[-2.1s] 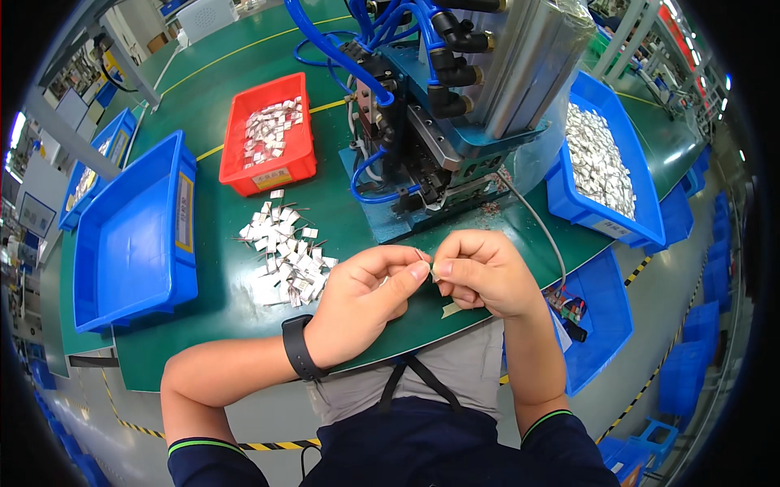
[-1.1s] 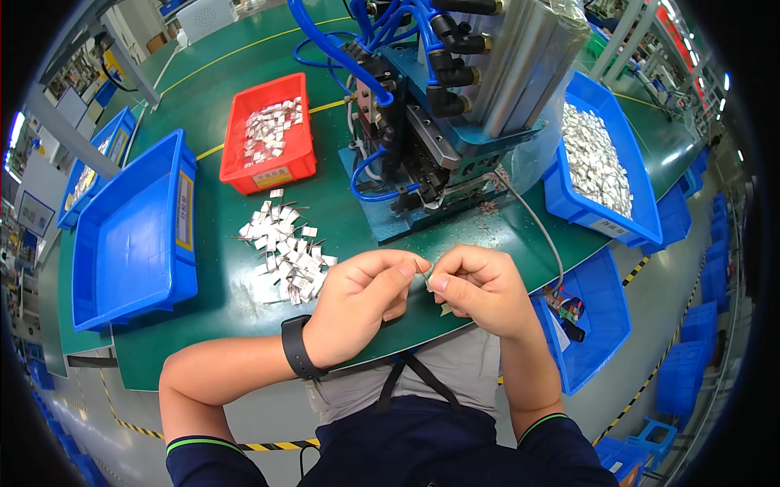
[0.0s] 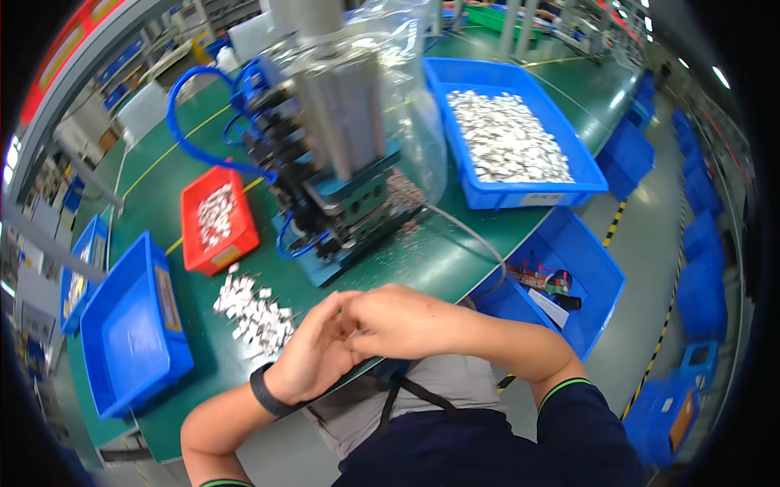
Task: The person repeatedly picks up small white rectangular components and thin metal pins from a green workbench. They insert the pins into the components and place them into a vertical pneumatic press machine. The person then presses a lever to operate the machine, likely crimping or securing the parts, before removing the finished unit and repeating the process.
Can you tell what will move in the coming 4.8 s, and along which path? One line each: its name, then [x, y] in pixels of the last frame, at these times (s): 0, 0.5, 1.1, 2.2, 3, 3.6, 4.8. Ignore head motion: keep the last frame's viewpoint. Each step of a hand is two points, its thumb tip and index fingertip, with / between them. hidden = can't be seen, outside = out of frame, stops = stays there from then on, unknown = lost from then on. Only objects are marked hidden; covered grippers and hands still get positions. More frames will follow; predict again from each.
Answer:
pile of white wired components: [255, 315] [255, 315] [259, 314] [290, 327] [267, 293] stops
white component with wire leads: hidden hidden [331, 303] [359, 292] [389, 244] [384, 234] [389, 243]
left hand: [333, 294]/[372, 298] [314, 292]/[340, 316] [296, 337]/[267, 295] [293, 308]/[283, 280] [316, 328]/[318, 311] [372, 320]/[374, 306] [356, 292]/[353, 285]
right hand: [354, 345]/[358, 333] [519, 136]/[525, 120] [348, 309]/[345, 302] [369, 295]/[371, 284] [389, 234]/[395, 246] [388, 225]/[394, 238] [394, 231]/[396, 239]

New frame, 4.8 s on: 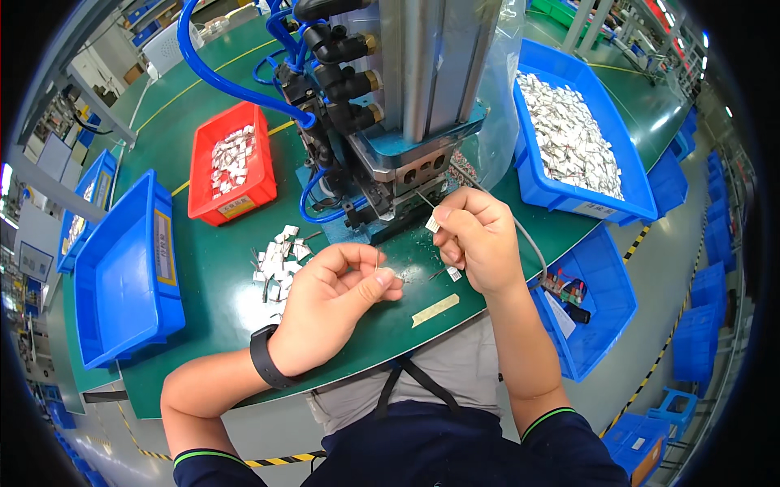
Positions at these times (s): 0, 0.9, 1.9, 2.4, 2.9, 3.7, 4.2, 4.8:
white component with wire leads: [433, 224] [422, 256] hidden hidden [460, 229] [459, 228] hidden hidden
white component with wire leads: hidden [406, 258] [426, 248] [422, 243] [436, 203] [435, 201] [423, 244] [413, 240]
left hand: [385, 276]/[382, 266] [392, 247]/[400, 245] [396, 250]/[404, 252] [396, 251]/[399, 249] [424, 302]/[419, 298] [424, 304]/[417, 300] [399, 259]/[409, 253] [397, 266]/[406, 267]
right hand: [441, 211]/[441, 220] [424, 240]/[420, 247] [415, 254]/[413, 262] [425, 240]/[424, 253] [444, 197]/[446, 219] [444, 196]/[443, 220] [421, 243]/[427, 255] [419, 239]/[426, 252]

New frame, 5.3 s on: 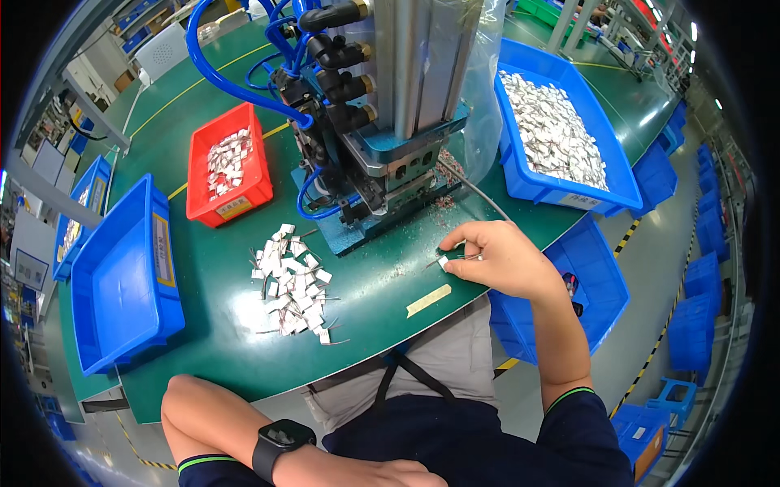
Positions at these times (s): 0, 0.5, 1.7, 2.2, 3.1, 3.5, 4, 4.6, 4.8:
white component with wire leads: [444, 262] [445, 271] [444, 270] [449, 261] [394, 300] [382, 301] [419, 236] [411, 206] [411, 206]
left hand: outside outside outside outside [390, 286]/[395, 287] [375, 278]/[384, 283] [399, 304]/[403, 302] [404, 313]/[406, 311] [403, 312]/[406, 311]
right hand: [454, 268]/[452, 249] [450, 279]/[459, 267] [452, 275]/[460, 269] [452, 267]/[461, 266] [402, 298]/[403, 298] [393, 298]/[388, 304] [427, 225]/[430, 239] [421, 190]/[423, 209] [420, 190]/[424, 208]

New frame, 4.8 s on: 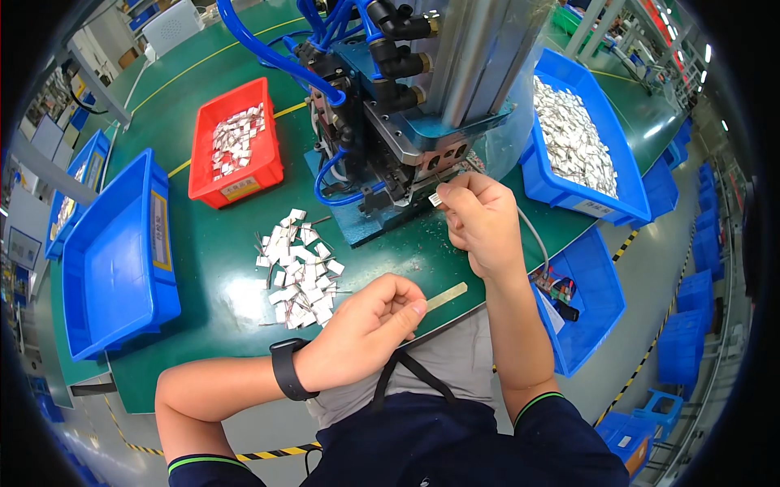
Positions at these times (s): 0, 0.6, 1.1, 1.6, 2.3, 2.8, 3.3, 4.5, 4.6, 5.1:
white component with wire leads: [435, 198] [435, 202] [441, 220] [448, 230] [444, 230] [449, 241] [445, 242] hidden hidden hidden
white component with wire leads: hidden hidden hidden hidden hidden hidden hidden [414, 236] [413, 237] [443, 222]
left hand: [419, 309]/[420, 307] [421, 321]/[419, 311] [302, 260]/[307, 240] [307, 243]/[308, 229] [312, 239]/[304, 232] [299, 236]/[299, 228] [292, 235]/[295, 228] [399, 237]/[399, 235] [396, 233]/[398, 237] [404, 274]/[412, 281]
right hand: [444, 183]/[446, 202] [442, 189]/[440, 193] [445, 201]/[444, 206] [440, 197]/[436, 215] [473, 171]/[429, 221] [441, 199]/[435, 218] [438, 208]/[428, 217] [418, 241]/[413, 238] [411, 243]/[408, 244] [448, 215]/[452, 233]

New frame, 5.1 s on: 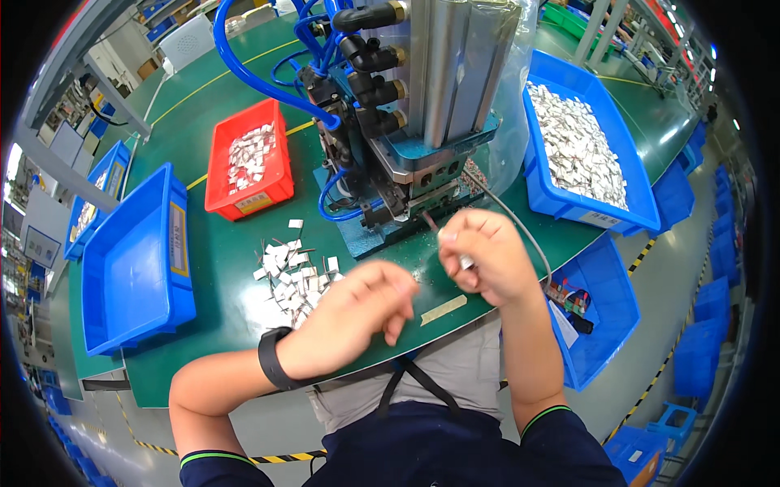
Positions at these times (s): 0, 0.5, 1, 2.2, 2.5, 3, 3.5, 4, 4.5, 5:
white component with wire leads: [441, 236] [445, 206] [446, 205] hidden hidden hidden hidden hidden hidden hidden
white component with wire leads: [295, 224] [295, 224] [295, 224] [295, 224] hidden hidden hidden [411, 273] [440, 216] [436, 213]
left hand: [401, 286]/[410, 293] [431, 355]/[428, 350] [430, 353]/[427, 349] [355, 300]/[353, 290] [297, 228]/[295, 218] [303, 243]/[313, 228] [401, 271]/[395, 256] [387, 257]/[377, 242] [413, 345]/[422, 329] [413, 344]/[419, 331]
right hand: [445, 230]/[450, 247] [448, 204]/[451, 220] [450, 203]/[453, 218] [438, 243]/[426, 225] [436, 259]/[431, 219] [432, 262]/[427, 220] [408, 261]/[410, 262] [419, 262]/[423, 271] [447, 202]/[456, 217] [444, 199]/[452, 215]

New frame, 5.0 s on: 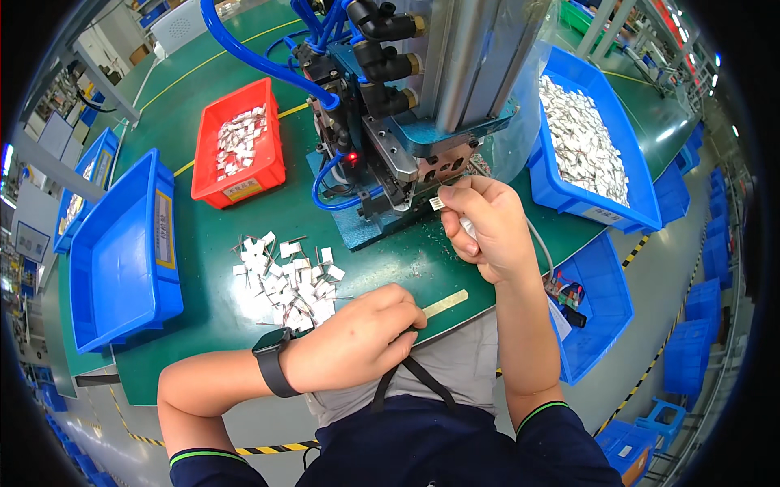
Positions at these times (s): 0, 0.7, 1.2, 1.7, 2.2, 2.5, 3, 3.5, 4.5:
white component with wire leads: [438, 202] [439, 224] [454, 226] hidden hidden hidden hidden hidden hidden
white component with wire leads: hidden hidden hidden [362, 258] [375, 271] [392, 259] [390, 250] [414, 252] [449, 197]
white component with wire leads: hidden hidden hidden [353, 274] [375, 286] stops
left hand: [411, 341]/[418, 327] [325, 270]/[329, 249] [313, 266]/[325, 246] [354, 256]/[356, 244] [373, 258]/[373, 248] [389, 273]/[387, 248] [377, 246]/[380, 239] [395, 271]/[398, 269] [426, 352]/[431, 339]
right hand: [448, 188]/[456, 205] [446, 206]/[444, 208] [449, 204]/[453, 210] [407, 249]/[410, 249] [387, 261]/[398, 268] [394, 245]/[401, 250] [390, 255]/[394, 255] [420, 244]/[420, 258] [458, 187]/[460, 211]

